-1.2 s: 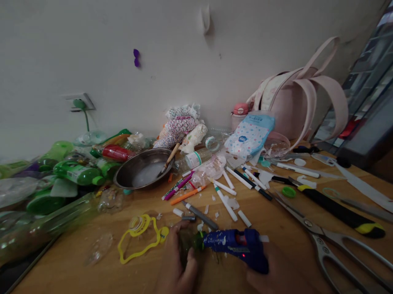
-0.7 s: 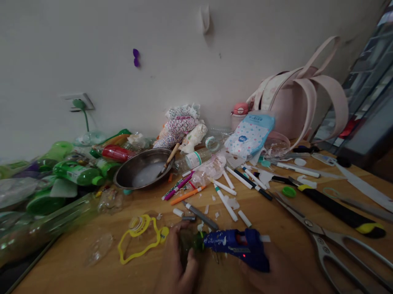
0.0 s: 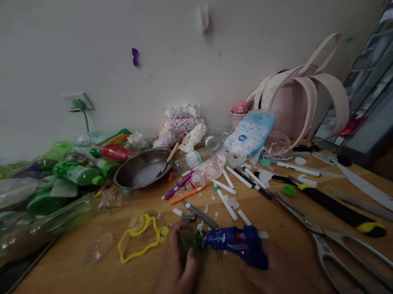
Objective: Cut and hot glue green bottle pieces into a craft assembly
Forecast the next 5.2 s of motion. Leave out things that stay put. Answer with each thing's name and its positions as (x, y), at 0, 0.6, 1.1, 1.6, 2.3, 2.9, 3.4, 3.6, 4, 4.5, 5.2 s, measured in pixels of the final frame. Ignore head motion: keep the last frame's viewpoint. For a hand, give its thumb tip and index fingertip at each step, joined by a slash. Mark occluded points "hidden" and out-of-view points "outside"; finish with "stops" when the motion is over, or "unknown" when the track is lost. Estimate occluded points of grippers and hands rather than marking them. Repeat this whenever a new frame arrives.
right hand: (243, 260)/(234, 258) (242, 260)/(237, 251) (241, 259)/(237, 250) unknown

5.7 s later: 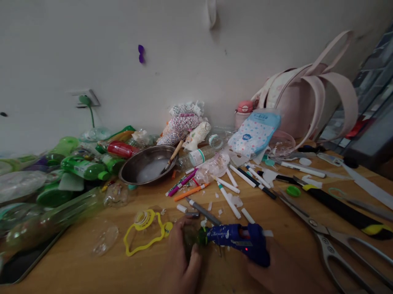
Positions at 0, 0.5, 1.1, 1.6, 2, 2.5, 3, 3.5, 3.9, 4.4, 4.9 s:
right hand: (246, 258)/(241, 249) (249, 263)/(239, 255) (248, 259)/(239, 252) (246, 258)/(242, 253) (247, 260)/(239, 250) (248, 263)/(235, 255) (246, 255)/(238, 249) (244, 254)/(234, 248) (245, 258)/(233, 248) (248, 259)/(237, 250) (248, 263)/(235, 255)

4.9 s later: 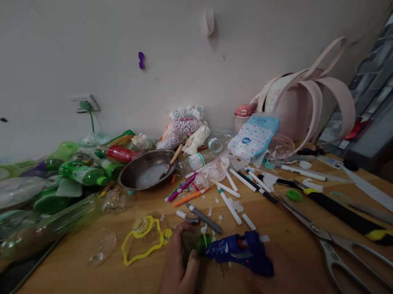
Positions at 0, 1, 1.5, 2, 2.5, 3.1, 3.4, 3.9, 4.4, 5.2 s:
green bottle piece with cap: (195, 243) (194, 244) (194, 245) (193, 245) (194, 248) stops
right hand: (250, 271)/(237, 264) (249, 267)/(239, 266) (249, 268)/(240, 270) (251, 275)/(240, 272) (248, 268)/(240, 269) (248, 267)/(239, 264) (250, 270)/(239, 263) (249, 267)/(236, 261) (250, 268)/(240, 265) (251, 270)/(242, 269)

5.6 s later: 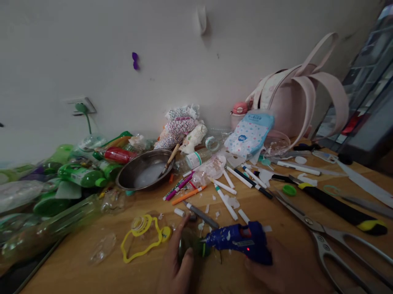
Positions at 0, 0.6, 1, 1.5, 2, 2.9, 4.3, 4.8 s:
blue hot glue gun: (243, 238) (239, 240) (241, 240) (239, 243) (237, 246) (238, 239) stops

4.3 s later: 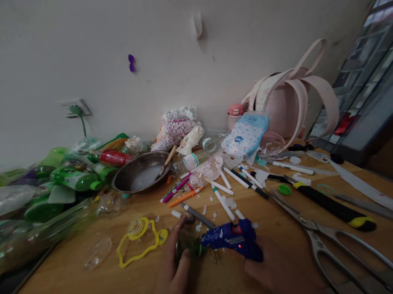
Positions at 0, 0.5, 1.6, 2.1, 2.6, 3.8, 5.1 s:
right hand: (247, 266)/(231, 259) (247, 267)/(231, 260) (248, 267)/(234, 256) (245, 266)/(233, 259) (240, 265)/(228, 256) (235, 258)/(229, 249) (234, 253)/(225, 245)

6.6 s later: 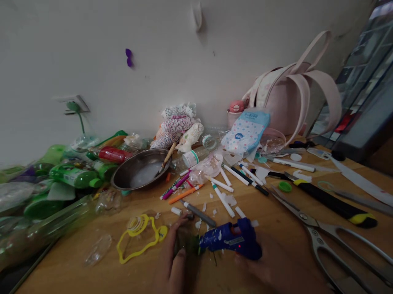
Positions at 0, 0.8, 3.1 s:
blue hot glue gun: (234, 237) (235, 235) (264, 194)
left hand: (181, 245)/(184, 222) (180, 242)/(183, 223) (188, 253)/(173, 231)
right hand: (234, 257)/(231, 251) (234, 254)/(227, 241) (261, 204)/(261, 205)

